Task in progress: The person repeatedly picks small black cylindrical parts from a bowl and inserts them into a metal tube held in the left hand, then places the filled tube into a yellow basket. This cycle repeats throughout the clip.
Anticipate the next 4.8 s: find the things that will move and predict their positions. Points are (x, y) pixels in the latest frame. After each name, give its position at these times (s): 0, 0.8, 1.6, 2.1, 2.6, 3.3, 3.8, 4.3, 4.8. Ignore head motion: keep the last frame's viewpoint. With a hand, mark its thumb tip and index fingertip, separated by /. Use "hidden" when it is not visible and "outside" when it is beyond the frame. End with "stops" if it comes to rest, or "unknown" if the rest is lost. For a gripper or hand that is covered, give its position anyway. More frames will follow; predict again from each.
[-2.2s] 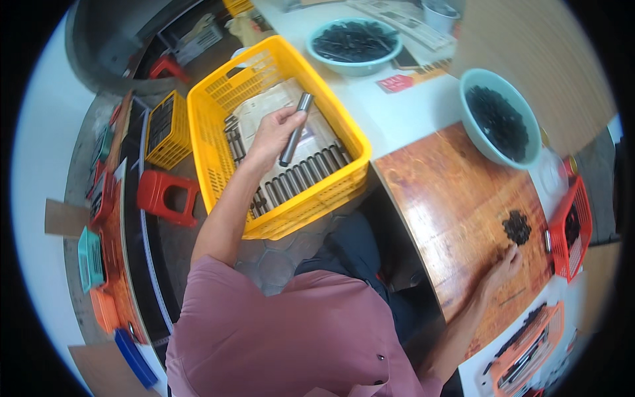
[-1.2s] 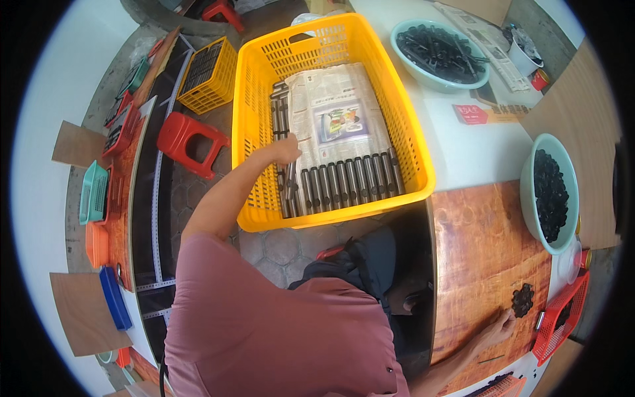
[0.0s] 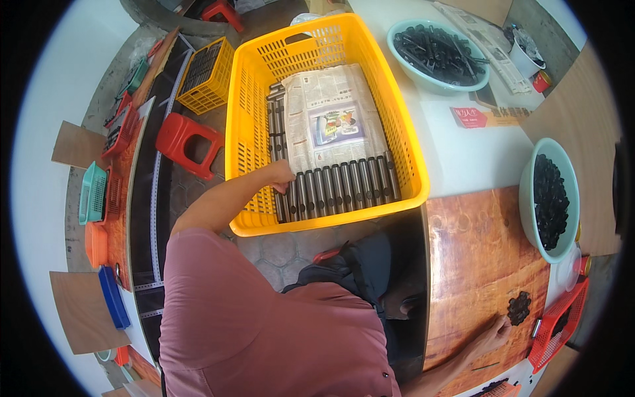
left hand: (295, 177)/(291, 180) (290, 168)/(288, 171) (398, 194)/(404, 181) (398, 309)/(409, 303) (419, 299)/(435, 291) (417, 297)/(430, 291) stops

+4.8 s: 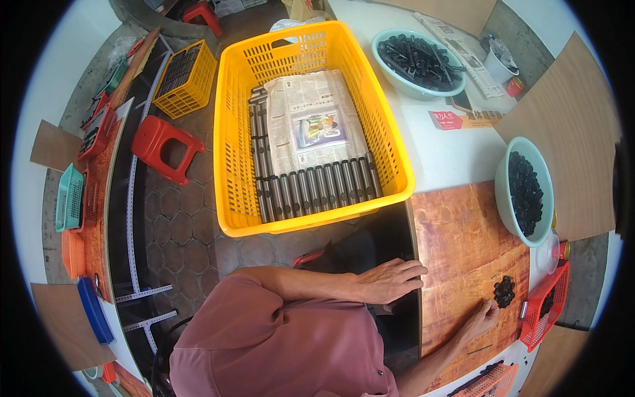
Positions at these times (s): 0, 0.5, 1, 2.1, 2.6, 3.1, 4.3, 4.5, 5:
steel tube with side hole: hidden hidden hidden (476, 390) (501, 392) (474, 305) (465, 291) stops
left hand: (407, 289)/(419, 282) (408, 291)/(421, 283) (443, 307)/(450, 299) (440, 289)/(440, 284) (447, 288)/(448, 286) (481, 304)/(487, 297) (472, 288)/(478, 284) stops
right hand: (491, 300)/(486, 302) (491, 299)/(486, 301) (491, 312)/(490, 311) outside (486, 396)/(485, 392) (457, 319)/(457, 308) (459, 324)/(460, 322) (473, 342)/(475, 342) (474, 352)/(471, 355)

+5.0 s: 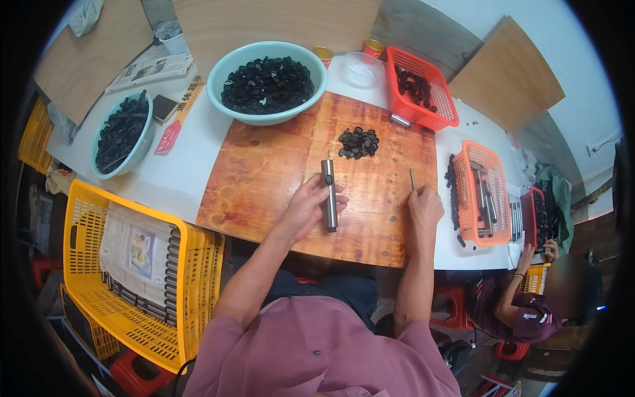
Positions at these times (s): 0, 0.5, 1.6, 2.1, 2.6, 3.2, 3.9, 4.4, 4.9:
small black plastic insert: hidden hidden hidden (364, 170) (364, 172) (352, 176) (332, 181) hidden hidden
left hand: (329, 187)/(332, 179) (330, 188)/(333, 178) (329, 188)/(332, 176) (330, 188)/(333, 175) (329, 187)/(333, 178) (329, 186)/(336, 177) (327, 184)/(334, 175) (326, 179)/(339, 187) (334, 190)/(343, 191)
right hand: (418, 192)/(421, 195) (418, 193)/(420, 196) (360, 158)/(364, 148) (371, 173)/(366, 165) (364, 174)/(371, 167) (354, 183)/(357, 172) (338, 190)/(338, 177) (345, 189)/(348, 179) (350, 185)/(350, 175)

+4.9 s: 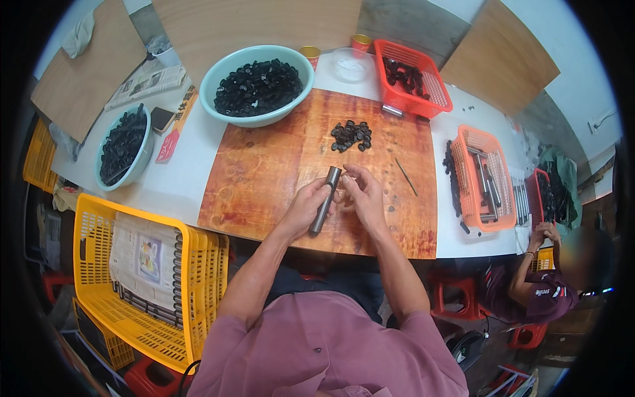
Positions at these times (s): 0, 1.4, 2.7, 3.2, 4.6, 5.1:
left hand: (329, 184)/(338, 185) (336, 197)/(339, 179) stops
right hand: (344, 178)/(344, 168) (353, 181)/(351, 172) (337, 161)/(343, 163) stops

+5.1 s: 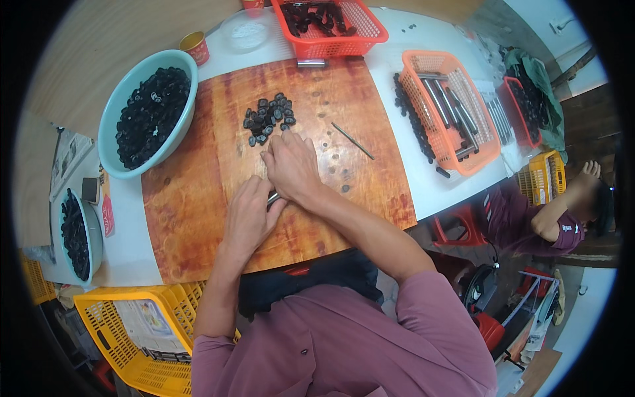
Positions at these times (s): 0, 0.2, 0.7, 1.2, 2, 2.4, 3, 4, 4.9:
steel tube with side hole: (271, 199) (273, 199) (282, 203) (244, 196) (242, 202) (245, 203) (246, 201) (246, 211) (273, 192)
small black plastic insert: hidden hidden hidden (270, 189) (280, 174) (281, 175) (245, 192) hidden hidden
left hand: (283, 200)/(272, 192) (283, 202)/(272, 195) (285, 209)/(276, 202) (242, 176)/(250, 174) (231, 189)/(241, 178) (235, 195)/(240, 176) (236, 195)/(237, 173) (240, 188)/(250, 189) (280, 200)/(270, 182)
right hand: (266, 152)/(275, 151) (266, 156)/(274, 150) (270, 159)/(278, 155) (283, 133)/(286, 142) (280, 163)/(281, 159) (286, 178)/(283, 165) (253, 197)/(249, 184) (251, 189)/(248, 172) (291, 170)/(285, 162)

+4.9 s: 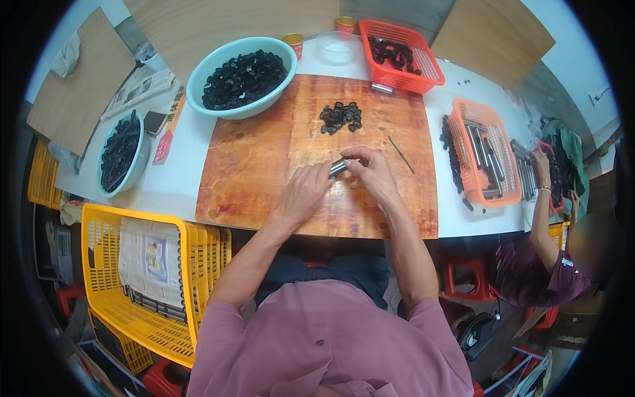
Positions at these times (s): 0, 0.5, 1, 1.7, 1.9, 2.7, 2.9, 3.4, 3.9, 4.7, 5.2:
steel tube with side hole: (326, 176) (327, 176) (328, 176) (330, 181) (328, 181) (269, 193) (215, 228) (161, 306) (164, 302) (128, 298) (134, 301)
left hand: (331, 183)/(328, 165) (331, 184)/(331, 167) (331, 183)/(330, 170) (330, 187)/(328, 175) (329, 187)/(328, 174) (266, 183)/(279, 191) (205, 215)/(220, 217) (155, 299)/(144, 300) (156, 295)/(158, 291) (127, 303)/(120, 307) (117, 301)/(122, 300)
right hand: (347, 163)/(343, 156) (349, 171)/(344, 159) (331, 141)/(337, 140) (333, 149)/(341, 147) (336, 142)/(343, 145) (358, 130)/(357, 142) (357, 128)/(356, 139) (353, 132)/(356, 143) stops

